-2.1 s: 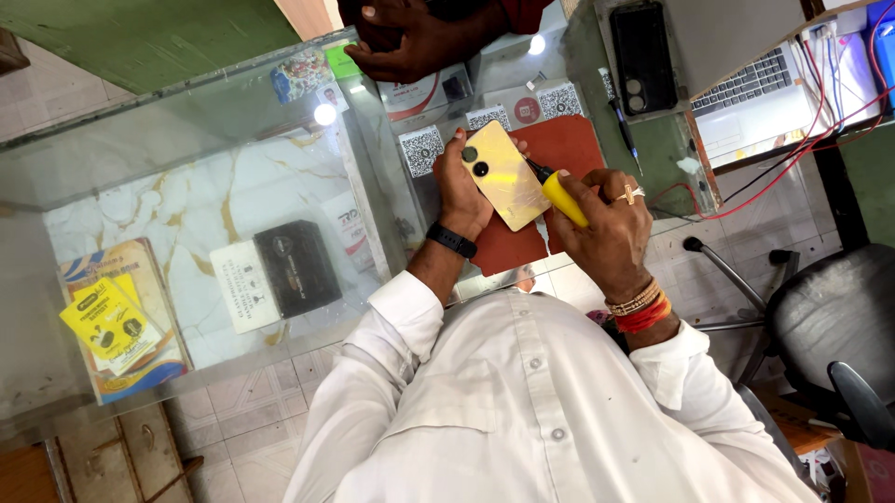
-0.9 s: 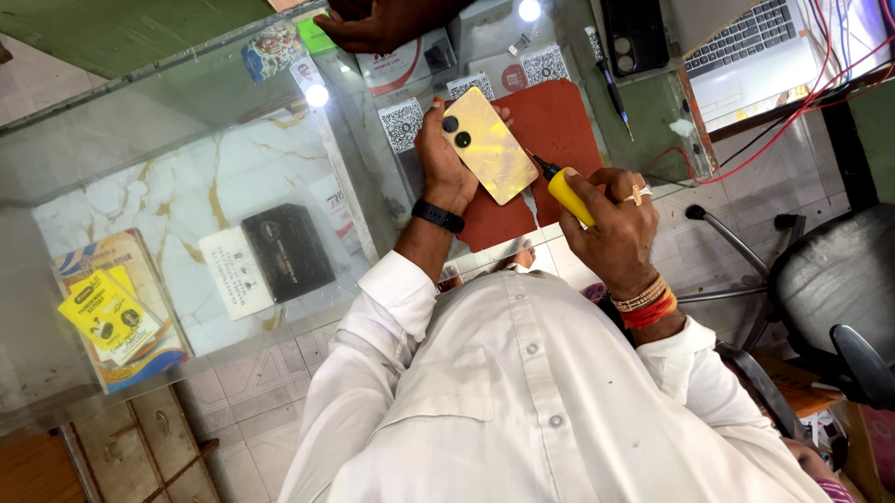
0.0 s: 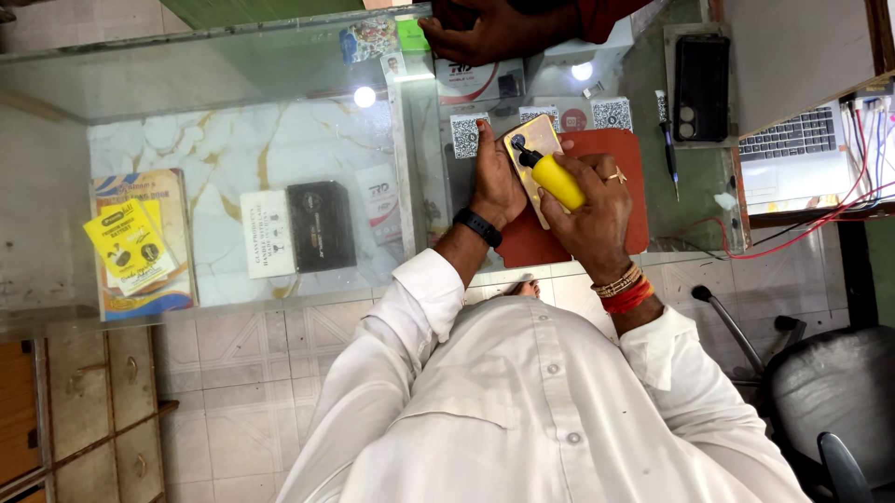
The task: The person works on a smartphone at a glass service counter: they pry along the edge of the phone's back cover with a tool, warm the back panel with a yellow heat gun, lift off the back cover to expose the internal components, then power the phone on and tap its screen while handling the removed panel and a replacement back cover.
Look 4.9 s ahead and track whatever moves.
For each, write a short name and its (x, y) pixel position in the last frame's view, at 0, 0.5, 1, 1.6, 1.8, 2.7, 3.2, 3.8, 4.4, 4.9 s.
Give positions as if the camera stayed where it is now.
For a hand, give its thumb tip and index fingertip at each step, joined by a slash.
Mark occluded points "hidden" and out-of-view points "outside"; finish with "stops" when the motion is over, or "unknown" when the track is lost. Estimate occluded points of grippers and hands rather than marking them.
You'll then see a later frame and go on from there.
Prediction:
gold smartphone: (538, 169) (539, 174) (539, 186) (538, 191) (538, 191) (537, 191) (541, 193) (536, 190) stops
yellow squeeze bottle with black nozzle: (555, 180) (552, 182) (555, 183) (568, 178) (560, 182) (573, 178) (585, 171) (577, 183) (557, 193) (557, 194)
gold phone back cover: (538, 169) (539, 174) (539, 186) (538, 191) (538, 191) (537, 191) (541, 193) (536, 190) stops
left hand: (475, 121)/(548, 122) (470, 124)/(549, 127) (465, 135)/(541, 138) (467, 135)/(546, 140) (467, 135)/(544, 139) (467, 133)/(546, 139) (467, 135)/(544, 140) (495, 141)/(548, 139) stops
right hand: (546, 193)/(558, 156) (544, 193)/(552, 160) (547, 194)/(555, 157) (559, 190)/(568, 152) (552, 194)/(560, 158) (562, 188)/(574, 153) (575, 183)/(589, 148) (566, 196)/(579, 160) (549, 203)/(557, 169) (548, 205)/(556, 171)

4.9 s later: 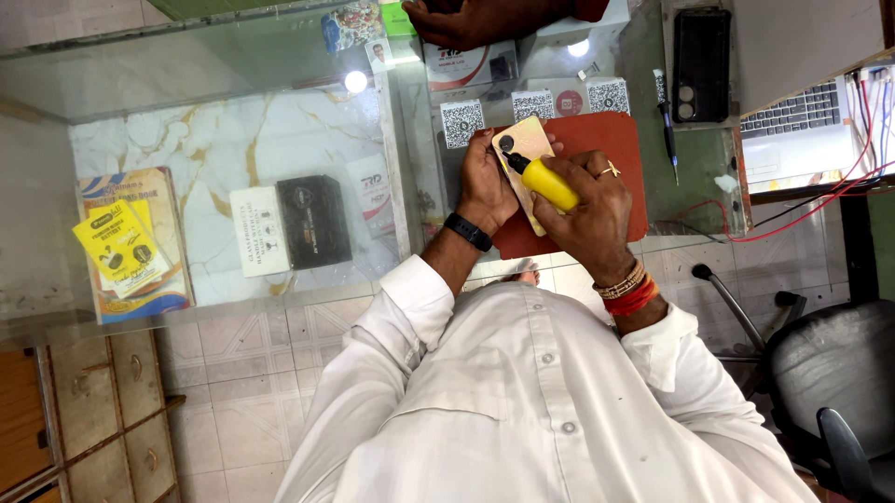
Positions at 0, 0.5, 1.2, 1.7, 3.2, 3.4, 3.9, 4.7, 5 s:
gold smartphone: (531, 172) (530, 171) (530, 166) (531, 167) (534, 173) (533, 172) (532, 173) (530, 159) (538, 146)
yellow squeeze bottle with black nozzle: (548, 183) (547, 188) (544, 197) (551, 211) (565, 255) (567, 261) (573, 272) (582, 264) (584, 242)
gold phone back cover: (531, 172) (530, 171) (530, 166) (531, 167) (534, 173) (533, 172) (532, 173) (530, 159) (538, 146)
left hand: (489, 130)/(542, 122) (489, 130)/(540, 122) (491, 130)/(540, 120) (492, 131)/(540, 120) (493, 132)/(540, 123) (491, 132)/(538, 123) (490, 130)/(537, 122) (496, 101)/(545, 108) (516, 71)/(562, 95)
right hand: (539, 194)/(547, 159) (540, 198)/(548, 163) (541, 208)/(546, 173) (550, 222)/(552, 186) (564, 264)/(567, 233) (566, 269)/(568, 237) (571, 278)/(574, 248) (577, 271)/(582, 241) (576, 250)/(579, 221)

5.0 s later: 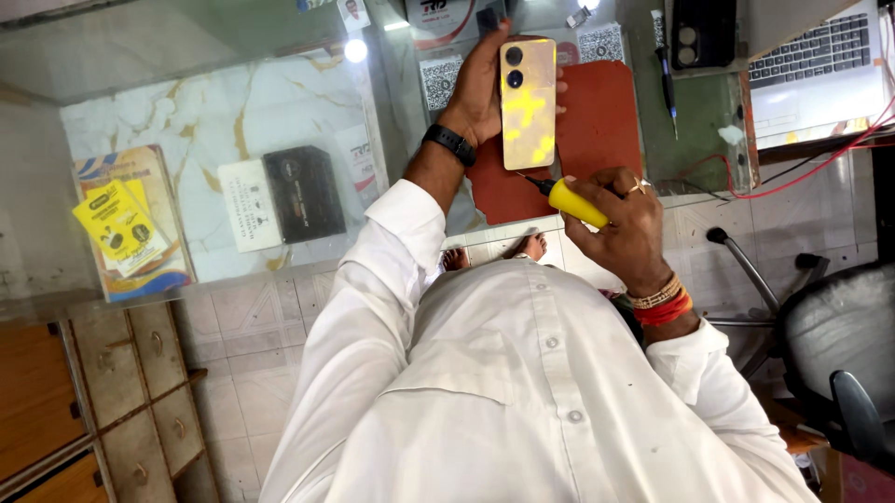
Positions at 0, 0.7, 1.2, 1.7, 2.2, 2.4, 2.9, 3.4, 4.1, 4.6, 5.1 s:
gold smartphone: (529, 103) (529, 105) (528, 106) (526, 105) (523, 107) (523, 106) (516, 111) (510, 110) (510, 108) (512, 108) (504, 110)
yellow squeeze bottle with black nozzle: (575, 203) (568, 189) (577, 190) (590, 192) (600, 193) (605, 192) (614, 180) (597, 170) (594, 173) (596, 188) (646, 205)
gold phone back cover: (529, 103) (529, 105) (528, 106) (526, 105) (523, 107) (523, 106) (516, 111) (510, 110) (510, 108) (512, 108) (504, 110)
left hand: (502, 20)/(553, 44) (499, 27)/(549, 42) (498, 26)/(545, 44) (494, 27)/(545, 43) (493, 29)/(544, 46) (491, 29)/(541, 48) (479, 42)/(529, 47) (460, 61)/(503, 47) (462, 60)/(502, 46) (465, 57)/(503, 46) (450, 65)/(490, 47)
right hand: (567, 212)/(569, 180) (563, 201)/(558, 170) (572, 202)/(567, 171) (585, 200)/(581, 171) (593, 202)/(593, 172) (598, 202)/(598, 172) (604, 190)/(617, 155) (586, 177)/(604, 145) (586, 182)/(604, 148) (591, 195)/(603, 164) (629, 215)/(671, 178)

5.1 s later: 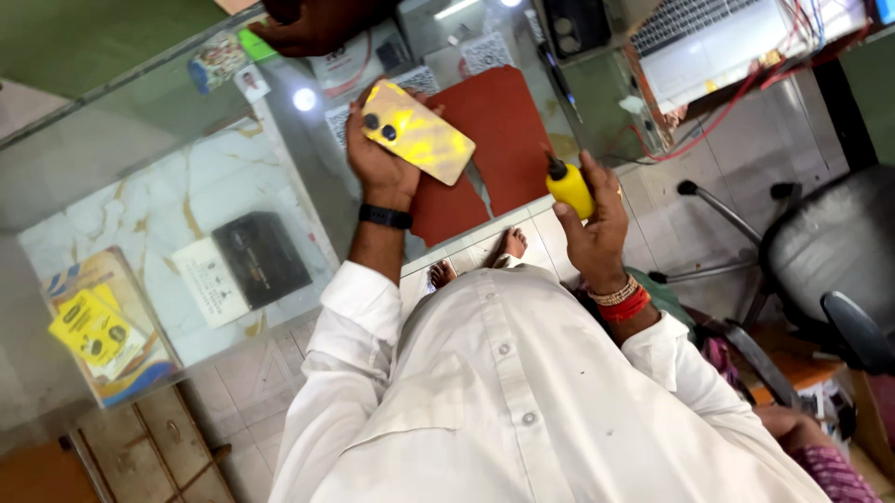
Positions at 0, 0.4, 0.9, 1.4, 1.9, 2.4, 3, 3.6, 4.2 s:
gold smartphone: (417, 133) (398, 150) (414, 167) (408, 160) (378, 138) (374, 132) (644, 199) outside (890, 158)
yellow squeeze bottle with black nozzle: (569, 189) (574, 247) (540, 150) (534, 135) stops
gold phone back cover: (417, 133) (398, 150) (414, 167) (408, 160) (378, 138) (374, 132) (644, 199) outside (890, 158)
left hand: (353, 106)/(384, 79) (326, 129)/(360, 106) (369, 110)/(411, 112) (355, 119)/(398, 108) (327, 95)/(366, 85) (324, 84)/(369, 77) (621, 112)/(672, 128) outside (891, 87)/outside
right hand: (555, 203)/(581, 159) (555, 254)/(582, 236) (527, 150)/(548, 135) (524, 137)/(547, 109) (570, 226)/(581, 214) (652, 320)/(641, 330) (759, 279)/(762, 276) outside outside

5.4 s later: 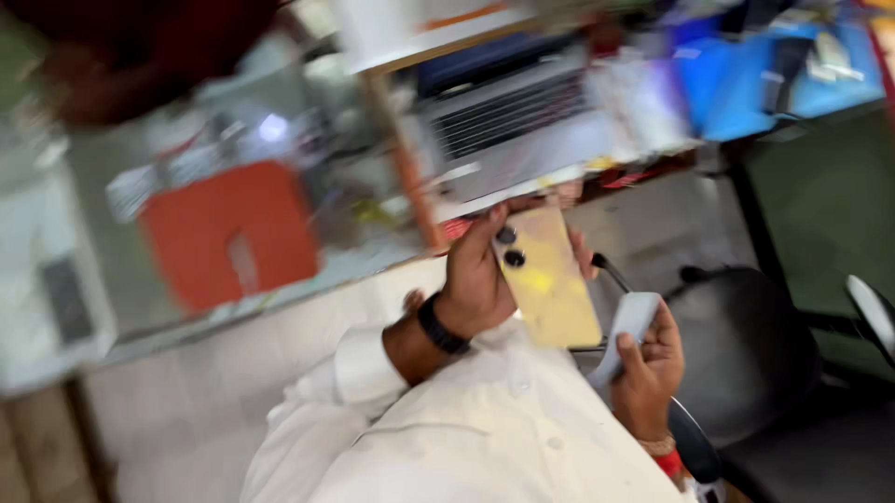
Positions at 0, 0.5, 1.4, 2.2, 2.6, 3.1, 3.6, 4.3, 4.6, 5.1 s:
gold smartphone: (545, 277) (238, 237) (221, 236) (222, 238) (214, 232) (225, 234) (231, 236) (231, 239) (222, 241) (224, 242)
thin pry card, grey with a black and red side: (626, 335) (395, 208) (202, 204) (185, 239) (176, 250) (177, 234) (196, 164) (235, 200) (226, 206) (199, 200)
gold phone back cover: (545, 277) (238, 237) (221, 236) (222, 238) (214, 232) (225, 234) (231, 236) (231, 239) (222, 241) (224, 242)
left hand: (497, 207)/(549, 208) (158, 228)/(195, 195) (168, 211)/(200, 191) (169, 211)/(203, 194) (168, 211)/(205, 193) (186, 211)/(207, 195) (187, 206)/(210, 195) (182, 209)/(207, 196) (174, 208)/(197, 199) (183, 211)/(201, 201)
right hand: (625, 339)/(650, 307) (421, 245)/(417, 236) (226, 226)/(232, 219) (217, 232)/(222, 220) (214, 233)/(205, 215) (217, 228)/(210, 214) (223, 220)/(223, 205) (260, 249)/(269, 235) (247, 248)/(252, 232) (195, 223)/(199, 209)

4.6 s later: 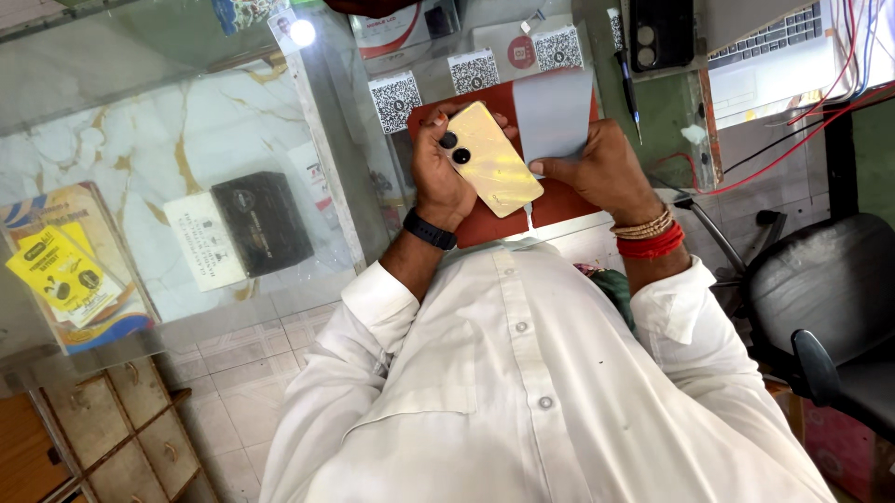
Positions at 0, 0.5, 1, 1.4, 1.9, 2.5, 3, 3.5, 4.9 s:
gold smartphone: (491, 159) (501, 161) (509, 162) (509, 147) (532, 141) (525, 153) (465, 126) (481, 127) (481, 135)
thin pry card, grey with a black and red side: (552, 117) (582, 105) (561, 104) (595, 122) (628, 125) (611, 207) (565, 98) (574, 90) (574, 90)
gold phone back cover: (491, 159) (501, 161) (511, 165) (512, 160) (528, 155) (524, 177) (488, 160) (504, 156) (548, 175)
left hand: (439, 117)/(468, 108) (456, 121)/(481, 110) (473, 119)/(499, 110) (482, 96)/(518, 107) (538, 107)/(573, 93) (534, 155)/(559, 119) (479, 123)/(495, 92) (508, 133)/(506, 87) (431, 106)/(484, 71)
right hand: (535, 169)/(537, 150) (517, 135)/(523, 119) (518, 112)/(517, 101) (540, 127)/(543, 108) (580, 131)/(568, 123) (563, 198)/(553, 170) (555, 137)/(594, 90) (525, 168)/(570, 99) (516, 196)/(561, 133)

